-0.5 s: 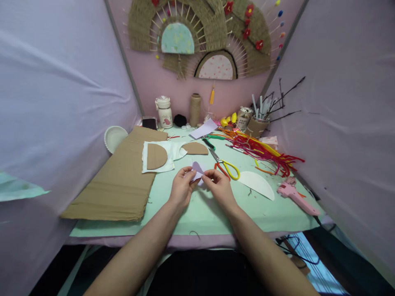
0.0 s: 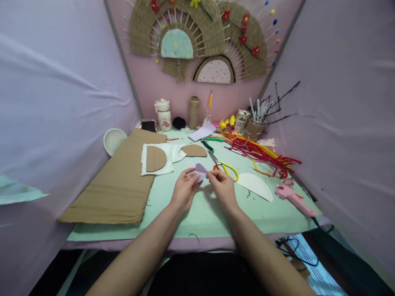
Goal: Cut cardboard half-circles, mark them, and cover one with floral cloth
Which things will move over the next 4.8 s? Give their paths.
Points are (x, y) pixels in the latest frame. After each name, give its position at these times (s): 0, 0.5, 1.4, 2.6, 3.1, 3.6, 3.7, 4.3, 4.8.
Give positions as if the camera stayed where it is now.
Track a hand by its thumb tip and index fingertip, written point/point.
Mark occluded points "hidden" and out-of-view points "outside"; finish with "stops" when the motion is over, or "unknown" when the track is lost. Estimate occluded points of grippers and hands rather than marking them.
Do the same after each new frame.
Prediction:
small lilac paper piece: (201, 171) (198, 177) (196, 176) (201, 176) (203, 177) (203, 177) (203, 177) (203, 181) (205, 184)
left hand: (200, 174)/(194, 170) (198, 173)/(200, 181) (200, 175)/(200, 176) (198, 172)/(199, 175) (202, 176)/(198, 173) (204, 177)/(201, 177) (204, 177)/(202, 177) (204, 180)/(203, 180) (206, 182)/(206, 182)
right hand: (209, 171)/(208, 174) (205, 179)/(201, 179) (202, 179)/(198, 181) (206, 179)/(202, 181) (205, 178)/(209, 180) (206, 180)/(207, 171) (207, 179)/(205, 171) (208, 180)/(204, 176) (213, 180)/(208, 183)

